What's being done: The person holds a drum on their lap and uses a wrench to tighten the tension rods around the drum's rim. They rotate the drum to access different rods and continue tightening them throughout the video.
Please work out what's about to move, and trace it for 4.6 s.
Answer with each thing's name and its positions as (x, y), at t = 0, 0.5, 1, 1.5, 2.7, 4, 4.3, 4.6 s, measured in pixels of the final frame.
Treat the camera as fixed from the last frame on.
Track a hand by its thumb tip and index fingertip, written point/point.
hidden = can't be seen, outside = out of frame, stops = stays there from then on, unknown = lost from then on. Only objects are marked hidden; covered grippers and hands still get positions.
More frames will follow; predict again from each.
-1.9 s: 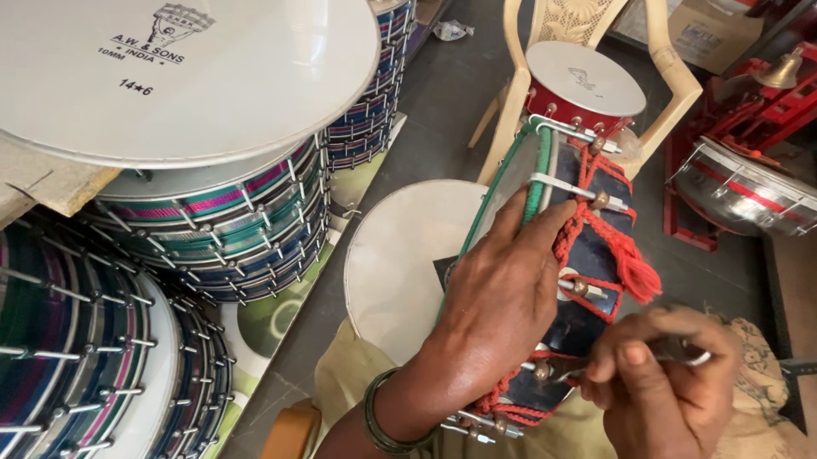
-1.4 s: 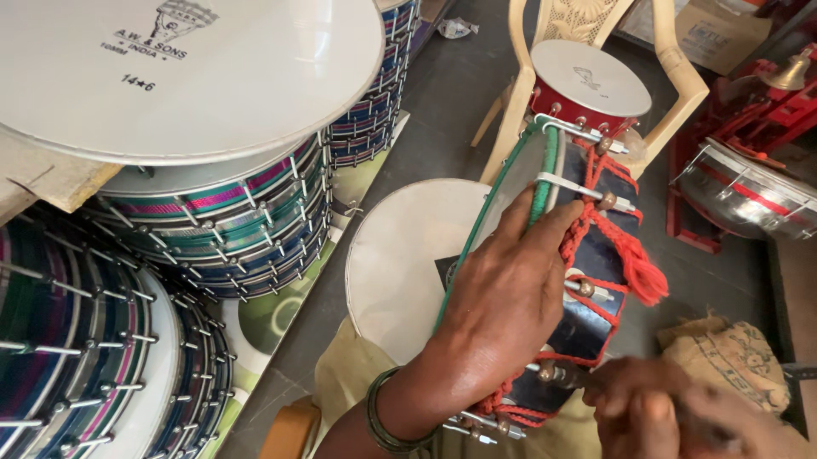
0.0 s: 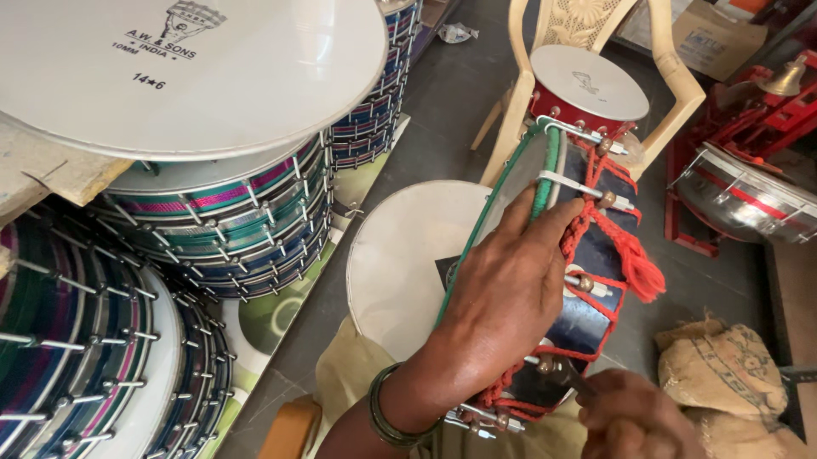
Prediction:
blue drum with green rim and red rope: (551, 280) (557, 283) (555, 286) (549, 284) (560, 292) stops
steel wrench: (597, 402) (623, 418) (629, 345) (591, 395) (624, 419) (664, 387) (602, 412) (632, 350)
left hand: (554, 250)/(570, 199) (555, 256)/(573, 207) (551, 254)/(566, 203) (550, 253)/(566, 202) (557, 261)/(576, 212) (562, 264)/(583, 212) (561, 260)/(585, 211) (556, 263)/(578, 212)
right hand: (610, 414)/(611, 420) (648, 433)/(666, 431) (626, 333)/(648, 297) (608, 403)/(590, 409) (682, 447)/(704, 451) (654, 388)/(670, 372) (606, 436)/(618, 440) (634, 347)/(652, 312)

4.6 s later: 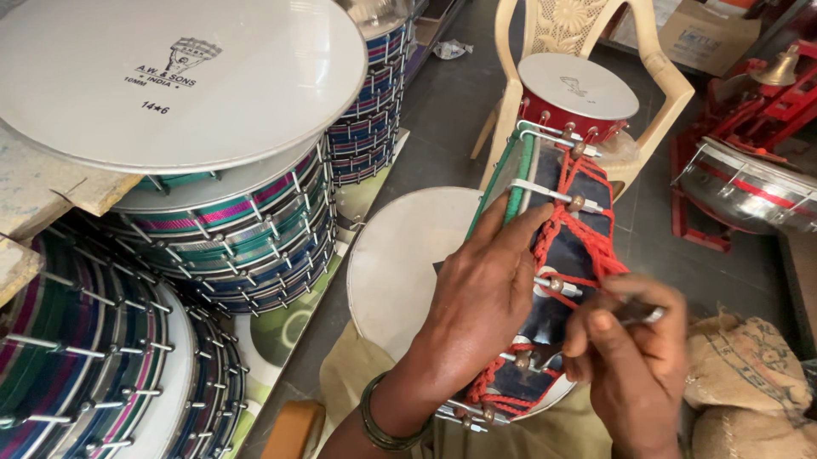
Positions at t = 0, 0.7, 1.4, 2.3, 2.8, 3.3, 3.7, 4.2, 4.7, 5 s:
blue drum with green rim and red rope: (534, 278) (535, 274) (536, 278) (518, 291) (521, 292) (518, 282) (514, 268) (513, 272) (515, 275) (519, 275)
steel wrench: (606, 331) (613, 356) (643, 381) (603, 371) (636, 379) (619, 308) (594, 376) (622, 384) (633, 315) (620, 372)
left hand: (525, 251)/(541, 201) (525, 248)/(542, 200) (522, 280)/(555, 226) (499, 299)/(524, 242) (500, 312)/(527, 257) (519, 313)/(536, 259) (505, 306)/(536, 264) (505, 308)/(533, 268) (506, 299)/(538, 256) (507, 301)/(540, 257)
right hand: (608, 329)/(623, 294) (605, 344)/(637, 322) (676, 397)/(655, 401) (615, 366)/(649, 344) (669, 381)/(665, 383) (619, 293)/(638, 253) (627, 389)/(612, 390) (649, 381)/(650, 374) (650, 302)/(674, 259) (625, 368)/(669, 336)

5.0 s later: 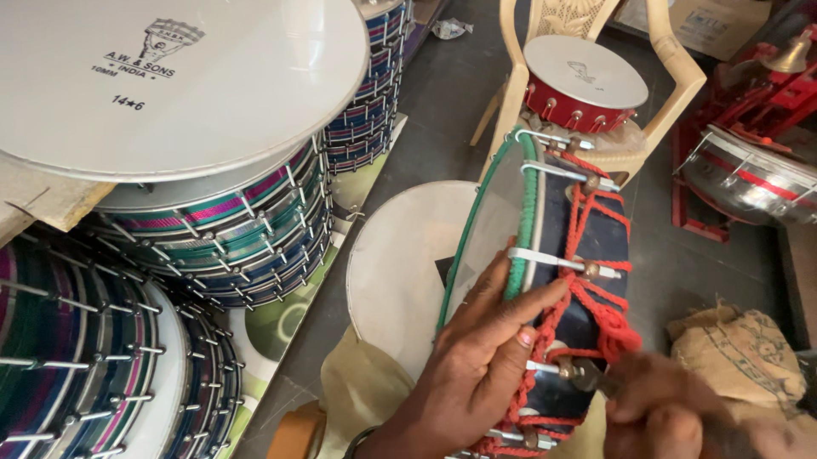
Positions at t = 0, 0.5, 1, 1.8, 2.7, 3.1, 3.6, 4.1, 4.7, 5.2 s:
blue drum with green rim and red rope: (536, 298) (538, 300) (537, 300) (539, 303) (563, 311) (563, 309) (542, 309) (536, 311) (537, 317) (536, 322)
steel wrench: (645, 403) (648, 410) (644, 325) (657, 335) (654, 329) (665, 344) (658, 399) (652, 397) (709, 309) (687, 341)
left hand: (522, 326)/(560, 278) (527, 332)/(561, 282) (527, 327)/(564, 279) (529, 327)/(567, 278) (553, 344)/(522, 248) (533, 329)/(495, 235) (515, 382)/(482, 285) (509, 392)/(480, 305) (512, 408)/(480, 323) (515, 408)/(478, 327)
right hand: (649, 397)/(702, 366) (688, 417)/(705, 405) (647, 300)/(664, 257) (668, 306)/(694, 260) (663, 300)/(686, 254) (673, 326)/(703, 280) (669, 384)/(687, 338) (669, 431)/(664, 411) (731, 276)/(739, 229) (683, 309)/(698, 255)

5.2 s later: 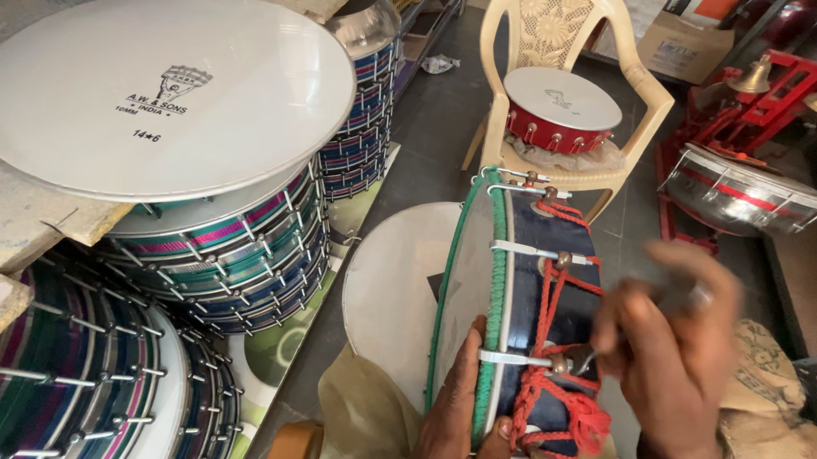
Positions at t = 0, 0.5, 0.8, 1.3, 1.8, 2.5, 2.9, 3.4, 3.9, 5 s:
steel wrench: (642, 329) (631, 390) (608, 311) (662, 382) (692, 342) (690, 324) (639, 323) (668, 377) (637, 292) (653, 365)
right hand: (635, 300)/(646, 253) (692, 396)/(730, 356) (613, 274)/(610, 232) (664, 363)/(707, 321) (713, 323)/(740, 265) (704, 308)/(723, 247) (635, 296)/(652, 242) (669, 359)/(724, 311) (644, 264)/(655, 212) (648, 348)/(696, 303)

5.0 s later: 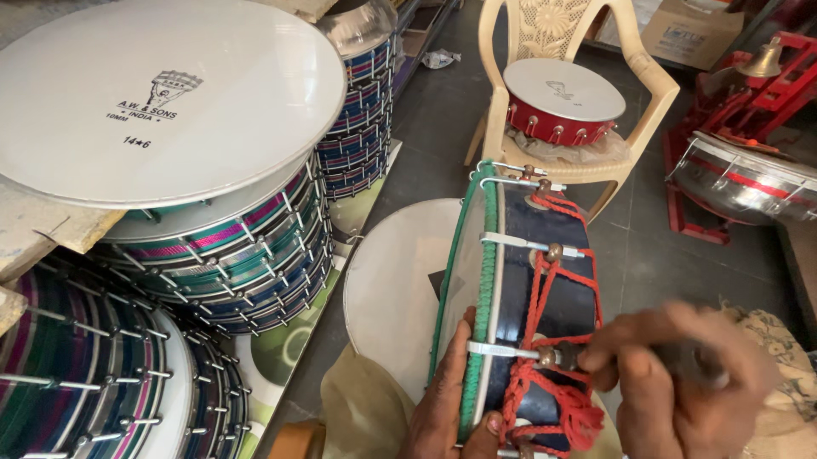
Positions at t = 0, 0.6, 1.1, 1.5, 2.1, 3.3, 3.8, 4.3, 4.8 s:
steel wrench: (645, 362) (663, 365) (615, 286) (644, 375) (650, 350) (615, 312) (642, 387) (630, 301) (647, 338)
right hand: (640, 345)/(689, 298) (656, 348)/(701, 299) (621, 251)/(619, 206) (643, 353)/(692, 318) (656, 336)/(702, 282) (612, 282)/(614, 231) (646, 369)/(697, 330) (640, 267)/(646, 220) (651, 315)/(675, 263)

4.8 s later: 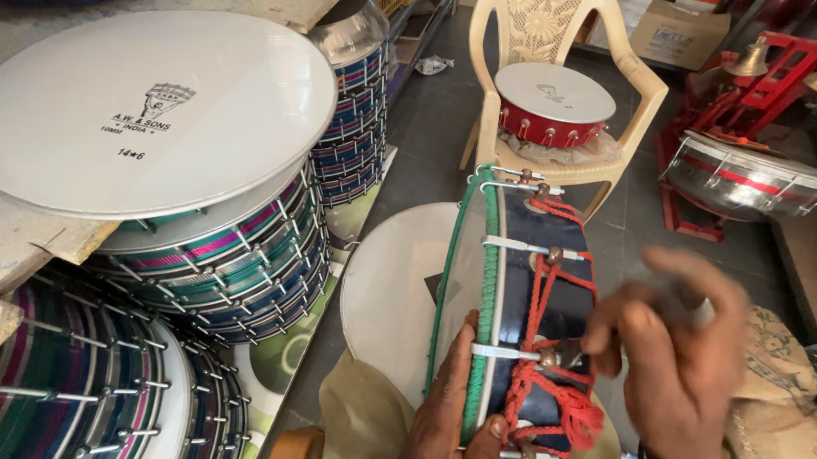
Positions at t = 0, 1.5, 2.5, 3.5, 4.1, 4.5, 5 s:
steel wrench: (632, 329) (632, 382) (635, 389) (632, 383) (638, 303) (630, 378) (618, 310)
right hand: (635, 307)/(657, 256) (640, 364)/(688, 324) (635, 375)/(668, 341) (637, 379)/(674, 337) (652, 276)/(663, 225) (626, 379)/(670, 354) (627, 285)/(633, 236)

